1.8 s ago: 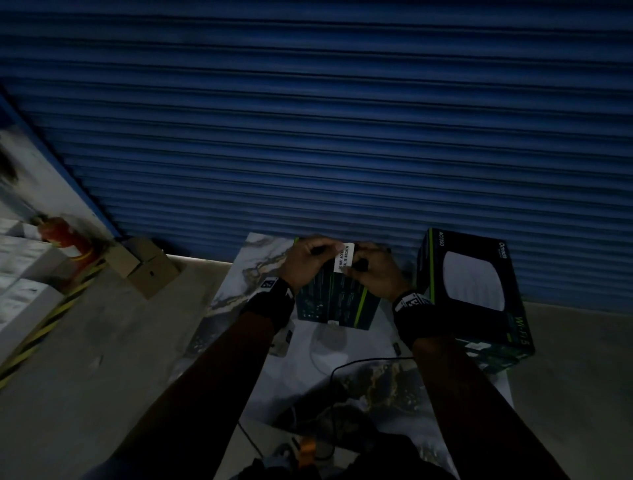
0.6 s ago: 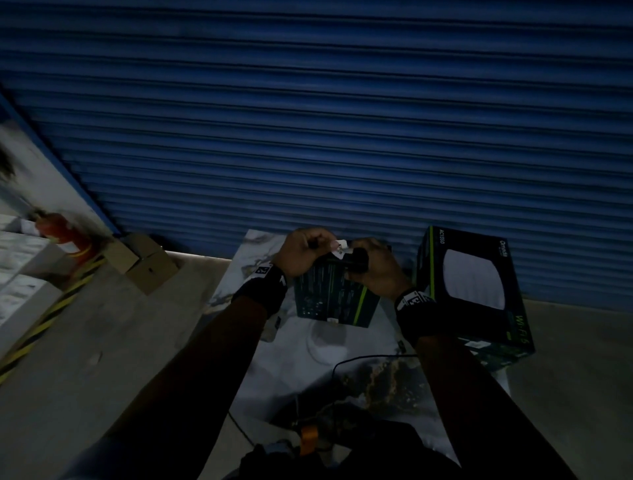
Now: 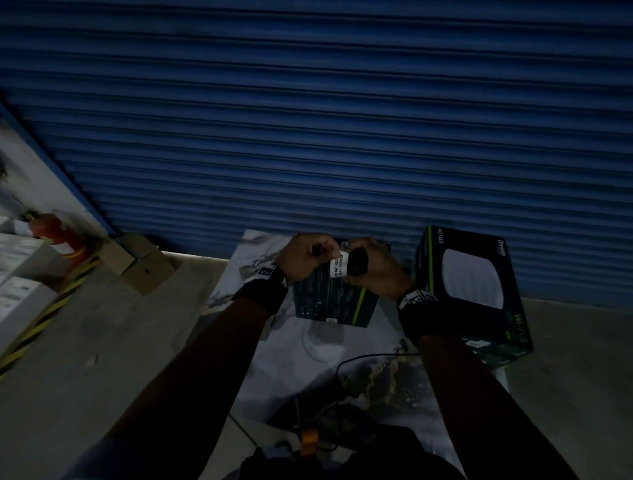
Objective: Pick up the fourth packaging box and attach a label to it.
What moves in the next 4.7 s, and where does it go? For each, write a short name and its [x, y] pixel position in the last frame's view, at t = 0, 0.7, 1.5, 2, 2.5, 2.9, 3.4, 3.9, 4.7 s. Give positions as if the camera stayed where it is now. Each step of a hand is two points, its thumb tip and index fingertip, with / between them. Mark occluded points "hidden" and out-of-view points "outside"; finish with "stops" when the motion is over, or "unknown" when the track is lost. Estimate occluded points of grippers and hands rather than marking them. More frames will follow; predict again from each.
left hand: [337, 252]/[337, 254] [337, 249]/[338, 249] [337, 243]/[338, 245] [339, 243]/[340, 245] [338, 241]/[339, 242] [335, 242]/[337, 243] [338, 235]/[328, 225] [348, 257]/[338, 243] [336, 256]/[334, 242]
right hand: [346, 282]/[348, 251] [341, 271]/[347, 249] [342, 264]/[348, 252] [335, 265]/[349, 248] [335, 270]/[352, 248] [336, 263]/[351, 248] [345, 272]/[353, 248] [346, 276]/[353, 250] [344, 256]/[348, 247]

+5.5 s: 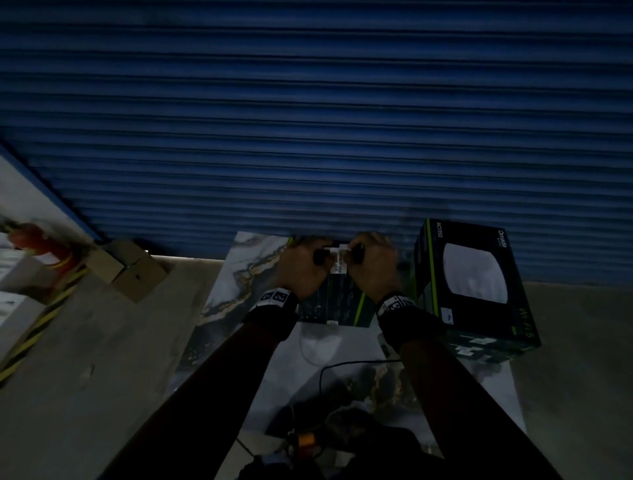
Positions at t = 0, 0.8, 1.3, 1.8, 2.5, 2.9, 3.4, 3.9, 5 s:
left hand: [328, 252]/[330, 242] [332, 261]/[330, 247] [330, 265]/[332, 250] [329, 257]/[331, 246] [332, 273]/[329, 247] [335, 271]/[328, 246] [333, 272]/[332, 247] [334, 271]/[331, 250] [329, 274]/[333, 251]
right hand: [348, 256]/[353, 254] [342, 266]/[350, 254] [344, 263]/[349, 254] [354, 257]/[351, 252] [341, 267]/[352, 251] [342, 278]/[351, 251] [347, 274]/[347, 250] stops

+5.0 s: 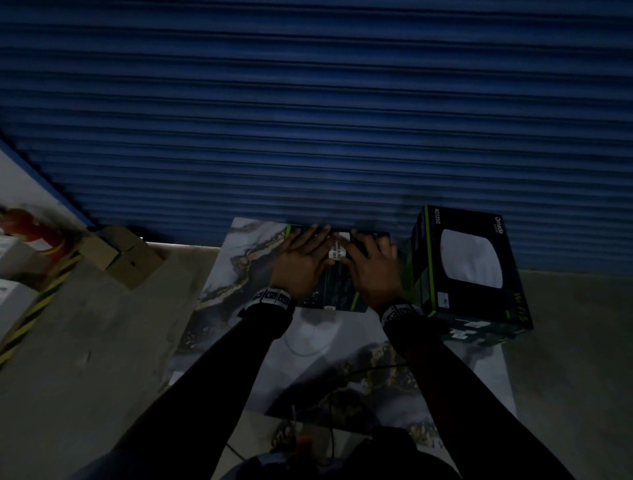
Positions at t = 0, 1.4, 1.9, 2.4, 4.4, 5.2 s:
black and green Wi-Fi product box: [335, 268] [418, 206] [490, 251] [478, 258] [479, 253] [479, 253]
small white printed label: [337, 250] [426, 235] [502, 302] [488, 324] [478, 313] [478, 313]
left hand: [328, 258]/[333, 236] [388, 250]/[396, 221] [465, 308]/[481, 284] [452, 316]/[477, 293] [431, 333]/[418, 316] [418, 327]/[402, 323]
right hand: [347, 256]/[344, 237] [464, 248]/[467, 215] [552, 303]/[550, 300] [530, 340]/[529, 313] [493, 340]/[500, 331] [510, 340]/[504, 335]

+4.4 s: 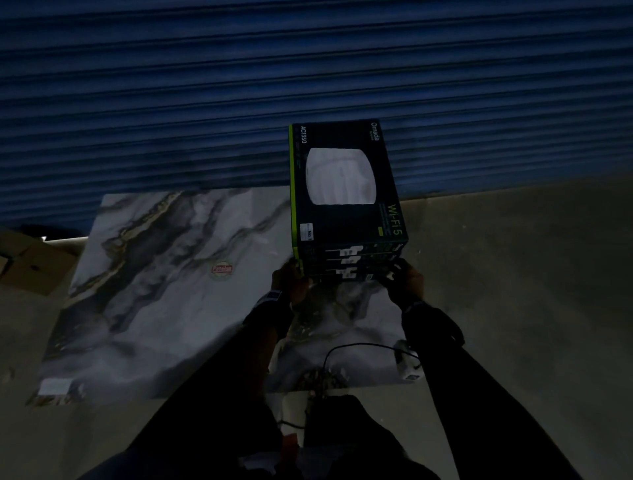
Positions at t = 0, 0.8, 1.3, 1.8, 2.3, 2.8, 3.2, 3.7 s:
left hand: [314, 280]/[304, 265] [307, 276]/[294, 275] [303, 280]/[296, 279] [311, 278]/[301, 279] [299, 268]/[300, 276] [311, 254]/[293, 227] [300, 243]/[293, 220] [303, 256]/[296, 250]
right hand: [380, 273]/[389, 263] [394, 270]/[391, 266] [394, 274]/[395, 271] [383, 276]/[393, 261] [386, 268]/[393, 257] [385, 243]/[396, 227] [389, 240]/[401, 229] [393, 253]/[406, 233]

